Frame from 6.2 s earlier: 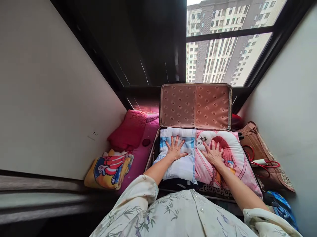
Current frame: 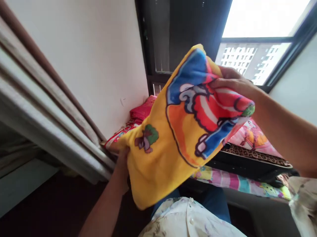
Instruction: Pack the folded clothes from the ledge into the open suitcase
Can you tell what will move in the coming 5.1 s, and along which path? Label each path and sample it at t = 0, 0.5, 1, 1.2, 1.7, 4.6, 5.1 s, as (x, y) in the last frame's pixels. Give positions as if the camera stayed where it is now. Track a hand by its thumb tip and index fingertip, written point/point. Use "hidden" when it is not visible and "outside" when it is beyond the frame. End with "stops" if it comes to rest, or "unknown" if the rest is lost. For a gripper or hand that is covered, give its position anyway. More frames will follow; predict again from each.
yellow cartoon blanket: (181, 125) (223, 105) (216, 121) (211, 123) (210, 123) (207, 154) (207, 154)
black suitcase with brown lining: (243, 163) (243, 163) (243, 163) (243, 163) (243, 163) (222, 86) (225, 99)
right hand: (207, 86)/(199, 75) (271, 101)/(276, 94) unknown

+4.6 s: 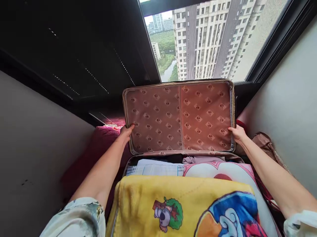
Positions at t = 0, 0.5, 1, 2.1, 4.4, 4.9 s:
black suitcase with brown lining: (181, 125) (186, 162) outside outside outside outside

